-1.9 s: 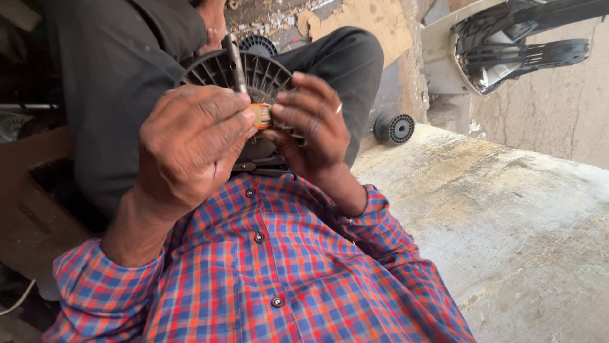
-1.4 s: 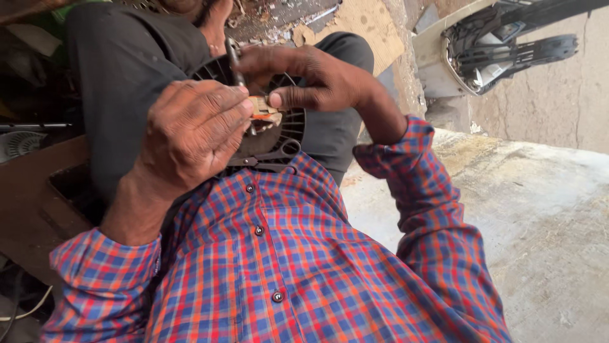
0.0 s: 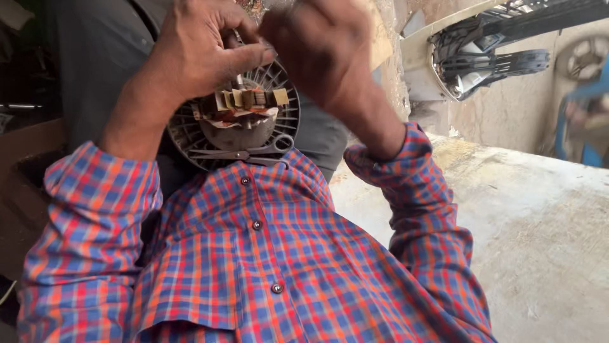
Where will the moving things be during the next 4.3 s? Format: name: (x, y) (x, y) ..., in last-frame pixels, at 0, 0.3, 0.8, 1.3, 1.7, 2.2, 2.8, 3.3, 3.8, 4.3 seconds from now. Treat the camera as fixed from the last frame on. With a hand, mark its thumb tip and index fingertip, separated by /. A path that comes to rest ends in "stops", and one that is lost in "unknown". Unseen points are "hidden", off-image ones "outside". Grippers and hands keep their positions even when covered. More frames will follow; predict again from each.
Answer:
motor stator with metal shaft: (244, 101) (250, 103) (243, 103) (252, 106) (245, 102) (244, 105) (250, 102) (242, 105) (247, 108) (246, 124)
thin copper wire: hidden hidden hidden hidden hidden hidden hidden hidden (263, 85) (251, 91)
left hand: (247, 69)/(241, 56) (265, 101)/(267, 87) (270, 66)/(265, 52) (259, 77)/(247, 68) (250, 123)/(250, 110) (251, 91)/(254, 81) (259, 104)/(258, 90) (252, 64)/(250, 54) (243, 133)/(233, 104) (259, 139)/(246, 87)
right hand: (279, 51)/(279, 41) (293, 123)/(310, 118) (279, 142)/(276, 134) (280, 37)/(280, 32) (291, 97)/(296, 89) (280, 148)/(281, 139) (281, 155)/(269, 144) (276, 83)/(275, 71) (271, 64)/(277, 62) (251, 73)/(258, 66)

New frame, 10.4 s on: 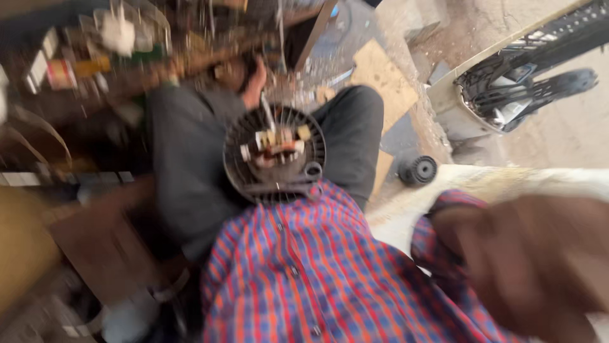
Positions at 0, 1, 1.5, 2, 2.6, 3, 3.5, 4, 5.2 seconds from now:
motor stator with metal shaft: (274, 146) (279, 154) (286, 150) (285, 150) (275, 154) (264, 155) (270, 150) (277, 146) (285, 152)
left hand: (244, 180)/(232, 156) (291, 114)/(280, 111) (287, 169)/(290, 157) (281, 156)/(289, 146) (270, 136)/(272, 129) (268, 173)/(268, 163) (262, 160)/(260, 148) (269, 156)/(268, 144) (286, 160)/(282, 148)
right hand: (527, 285)/(582, 286) (292, 95)/(292, 92) (301, 124)/(302, 119) (323, 193)/(316, 183) (300, 193)/(300, 188) (282, 141)/(279, 135) (287, 161)/(280, 139) (291, 156)/(283, 131) (305, 141)/(303, 142)

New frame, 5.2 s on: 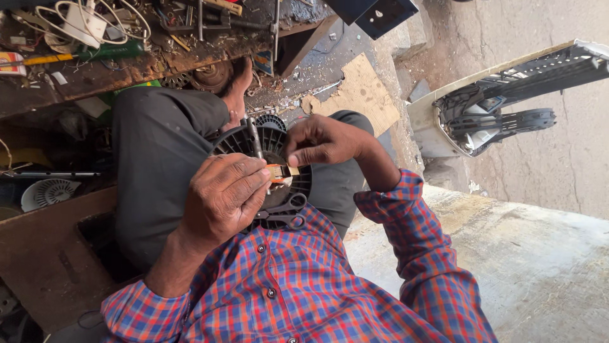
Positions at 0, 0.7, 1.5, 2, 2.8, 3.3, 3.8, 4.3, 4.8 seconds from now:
motor stator with metal shaft: (268, 173) (264, 175) (255, 176) (269, 175) (252, 178) (268, 174) (265, 168) (256, 170) (248, 174)
left hand: (271, 185)/(268, 174) (244, 170)/(241, 160) (271, 154)/(271, 147) (260, 140)/(262, 134) (284, 164)/(280, 152) (281, 139)/(267, 130) (255, 187)/(259, 179) (253, 189)/(257, 179) (245, 138)/(238, 134)
right hand: (291, 162)/(288, 161) (313, 146)/(319, 143) (284, 187)/(282, 182) (287, 118)/(287, 113) (284, 178)/(282, 171) (291, 119)/(290, 117) (277, 143)/(278, 133) (289, 201)/(286, 195) (259, 115)/(260, 108)

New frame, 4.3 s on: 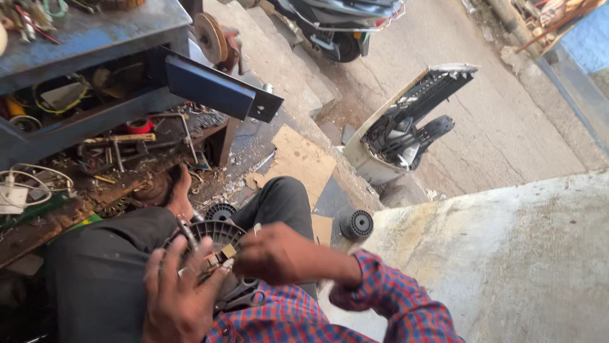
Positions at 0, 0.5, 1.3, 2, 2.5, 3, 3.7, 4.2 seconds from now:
motor stator with metal shaft: (209, 262) (201, 269) (185, 275) (215, 261) (211, 265) (212, 265) (207, 260) (214, 252)
left hand: (211, 282)/(213, 270) (188, 237)/(181, 236) (196, 290)/(195, 282) (218, 278)/(223, 265) (212, 239)/(213, 228) (210, 227)/(196, 225) (210, 230)/(207, 222) (217, 278)/(224, 262)
right hand: (248, 279)/(242, 274) (196, 211)/(196, 205) (212, 262)/(205, 255) (255, 247)/(251, 244) (251, 291)/(247, 286) (221, 211)/(222, 206) (227, 240)/(224, 229) (244, 244)/(238, 240)

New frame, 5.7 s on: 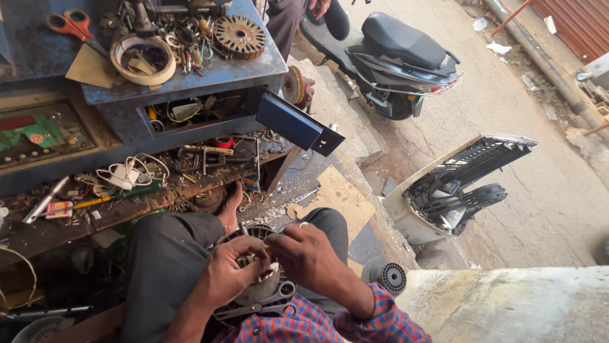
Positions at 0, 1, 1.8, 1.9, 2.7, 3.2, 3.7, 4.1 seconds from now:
motor stator with metal shaft: (257, 270) (255, 266) (250, 259) (254, 268) (264, 268) (259, 264) (259, 257) (258, 255)
left hand: (267, 263)/(266, 257) (262, 238)/(264, 228) (267, 229)/(267, 223) (266, 246)/(266, 241) (271, 260)/(273, 255) (255, 273)/(244, 245) (254, 267)/(252, 258) (254, 267)/(251, 256)
right hand: (276, 254)/(272, 243) (268, 243)/(268, 238) (268, 259)/(274, 247) (280, 267)/(279, 259) (315, 316)/(311, 301) (269, 226)/(272, 223) (272, 263)/(276, 256) (268, 255)/(271, 250)

